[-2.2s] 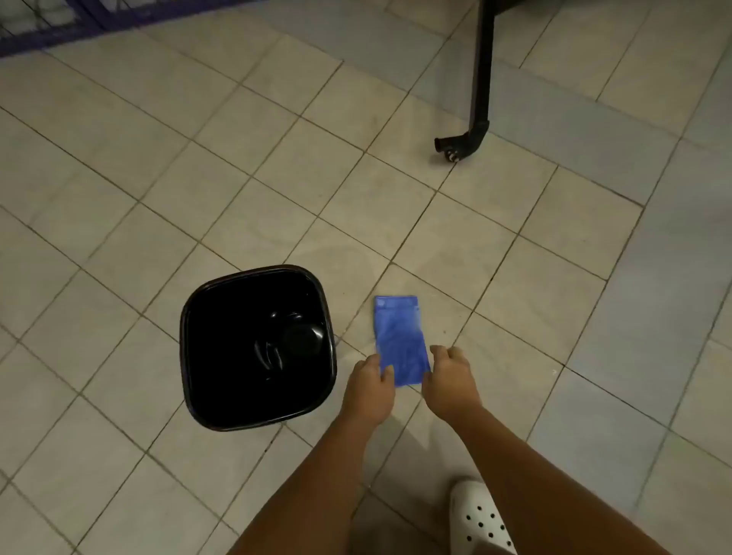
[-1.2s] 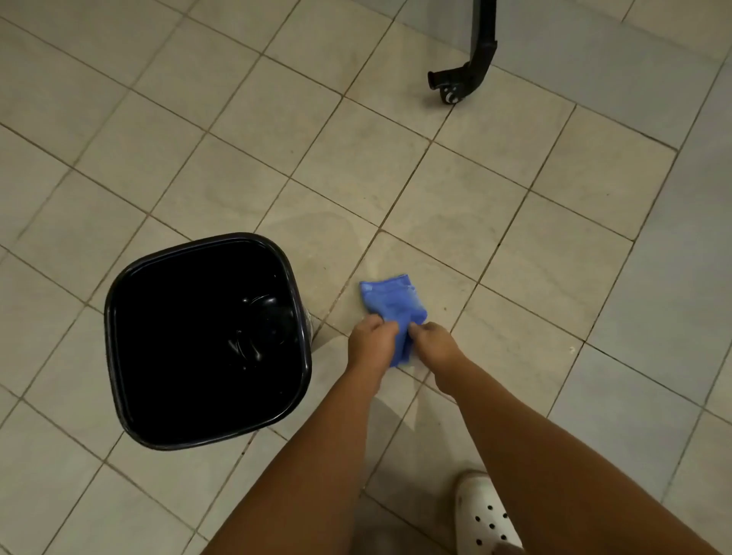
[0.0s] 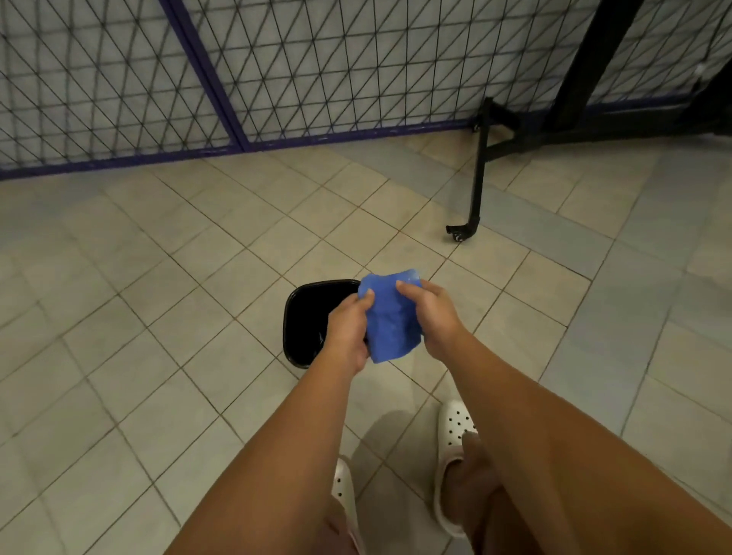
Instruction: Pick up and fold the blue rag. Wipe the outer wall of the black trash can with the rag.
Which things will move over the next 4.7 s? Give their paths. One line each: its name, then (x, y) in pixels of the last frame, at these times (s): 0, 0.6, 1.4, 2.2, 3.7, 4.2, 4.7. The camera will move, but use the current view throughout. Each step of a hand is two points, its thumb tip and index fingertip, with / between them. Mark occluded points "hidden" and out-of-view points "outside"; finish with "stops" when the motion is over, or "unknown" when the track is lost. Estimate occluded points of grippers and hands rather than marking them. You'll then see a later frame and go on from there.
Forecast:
blue rag: (390, 316) (382, 310) (387, 313) (409, 311) (430, 305) (409, 329) (400, 366)
black trash can: (320, 323) (320, 323) (320, 323) (320, 323) (349, 330) (354, 339) (348, 355)
left hand: (374, 295)/(381, 296) (372, 302)/(368, 293) (374, 309)/(376, 300) (377, 304)/(373, 305) (305, 298)/(318, 311) (307, 306)/(323, 318) (322, 327)/(330, 335)
right hand: (396, 285)/(392, 287) (390, 308)/(388, 294) (395, 308)/(399, 303) (401, 312)/(407, 294) (432, 311)/(426, 298) (417, 346)/(405, 320) (406, 386)/(402, 357)

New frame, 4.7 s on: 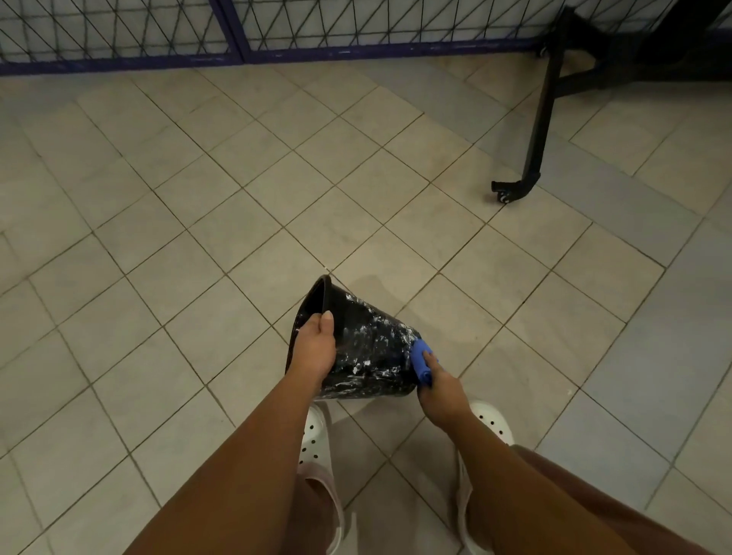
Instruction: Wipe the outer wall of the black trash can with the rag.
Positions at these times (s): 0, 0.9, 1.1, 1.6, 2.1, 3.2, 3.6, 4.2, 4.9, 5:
blue rag: (421, 362) (409, 359) (416, 361) (418, 373) (413, 370) (408, 355) (411, 350) (409, 351) (401, 362) (403, 354)
left hand: (326, 309)/(336, 319) (315, 315)/(324, 324) (317, 312)/(326, 320) (315, 312)/(324, 322) (314, 314)/(322, 322) (316, 309)/(326, 319) (318, 308)/(326, 314) (308, 309)/(325, 321) stops
right hand: (426, 389)/(424, 350) (412, 387)/(405, 344) (419, 391)/(415, 350) (421, 403)/(422, 362) (412, 400)/(415, 357) (409, 385)/(405, 339) (393, 368)/(409, 334) (401, 373)/(406, 333) (402, 384)/(398, 346) (403, 372)/(398, 337)

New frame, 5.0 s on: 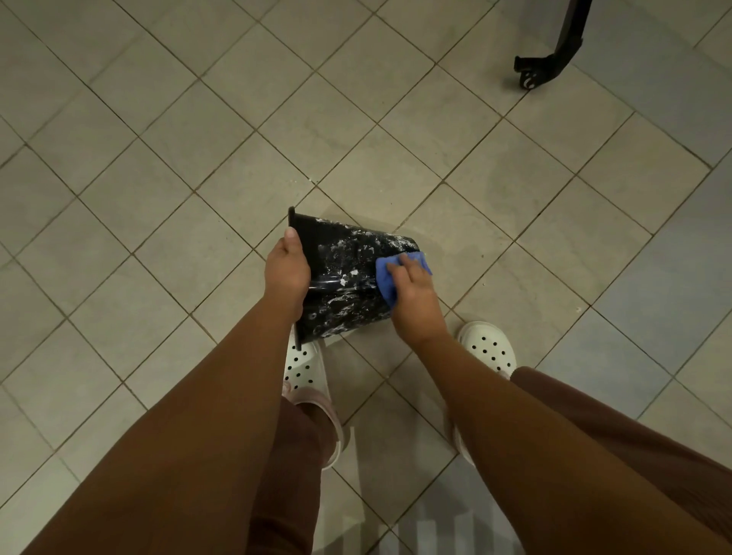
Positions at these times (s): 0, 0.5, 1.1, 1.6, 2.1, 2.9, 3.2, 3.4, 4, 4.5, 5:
blue rag: (400, 276) (401, 273) (416, 272) (416, 279) (413, 278) (381, 272) (395, 284) (364, 275) (358, 271) (351, 269) (358, 268)
right hand: (401, 296)/(395, 258) (403, 292)/(399, 253) (410, 297)/(412, 260) (413, 302)/(416, 265) (411, 299)/(418, 259) (385, 300)/(376, 258) (395, 318)/(390, 275) (372, 311)/(358, 271) (364, 305)/(351, 265) (359, 301)/(345, 263) (359, 302)/(346, 259)

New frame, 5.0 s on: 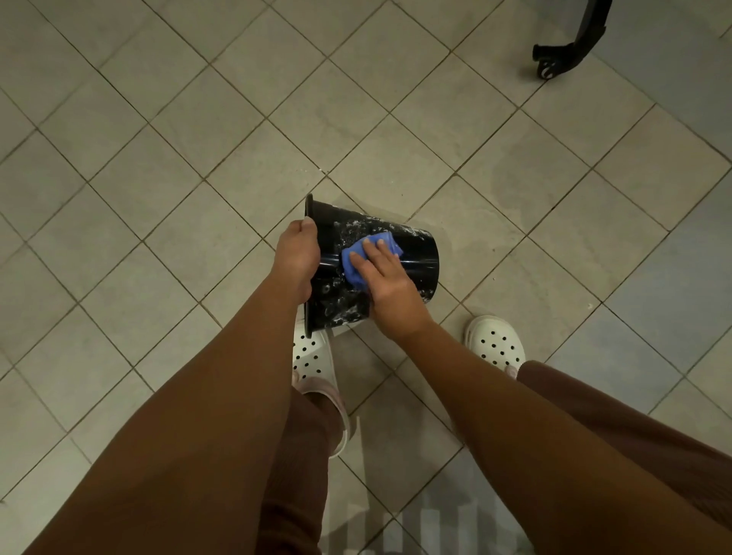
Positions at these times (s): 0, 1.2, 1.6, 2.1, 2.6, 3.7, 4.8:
blue rag: (369, 259) (378, 256) (357, 253) (381, 252) (362, 252) (385, 260) (398, 265)
right hand: (369, 293)/(358, 250) (384, 281)/(377, 244) (362, 283)/(351, 245) (373, 277)/(371, 245) (361, 276)/(353, 243) (378, 278)/(379, 246) (390, 291)/(384, 261)

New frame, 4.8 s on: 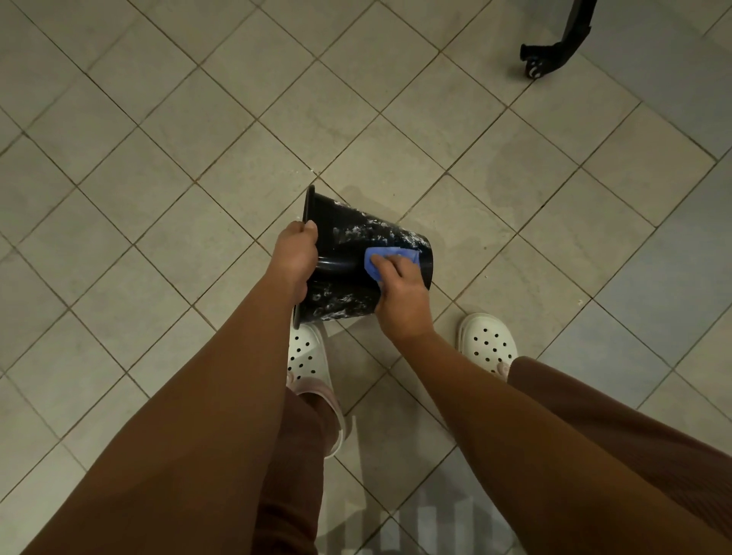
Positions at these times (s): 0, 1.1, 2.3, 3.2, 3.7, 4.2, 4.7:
blue rag: (390, 264) (374, 258) (396, 280) (390, 280) (382, 277) (385, 279) (407, 272)
black trash can: (360, 259) (356, 253) (359, 255) (345, 254) (348, 251) (344, 251) (340, 254)
left hand: (308, 222)/(319, 229) (300, 229)/(314, 230) (295, 221)/(309, 225) (281, 225)/(292, 224) (284, 222)/(294, 222) (280, 222)/(291, 221) (276, 227)/(290, 231)
right hand: (382, 291)/(376, 261) (374, 283)/(366, 247) (395, 311)/(389, 275) (396, 299)/(390, 266) (386, 295)/(386, 261) (394, 294)/(389, 259) (412, 263)/(421, 251)

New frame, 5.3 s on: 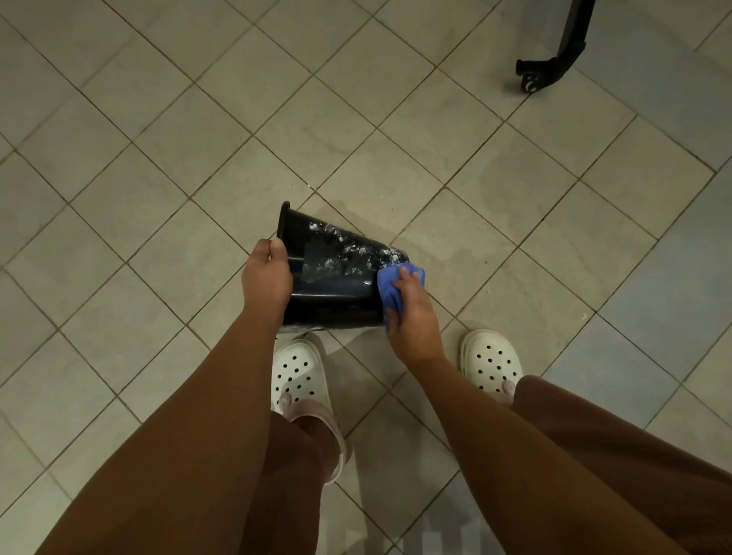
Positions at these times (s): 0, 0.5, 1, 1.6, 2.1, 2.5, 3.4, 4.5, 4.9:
blue rag: (398, 285) (404, 282) (401, 285) (388, 280) (398, 279) (385, 279) (390, 281) (417, 265) (396, 285)
right hand: (388, 308)/(397, 276) (395, 305)/(405, 271) (389, 314)/(394, 277) (384, 306)/(382, 267) (393, 299)/(395, 258) (382, 308)/(377, 266) (384, 305)/(385, 264) (422, 270)/(428, 252) (408, 276)/(410, 264)

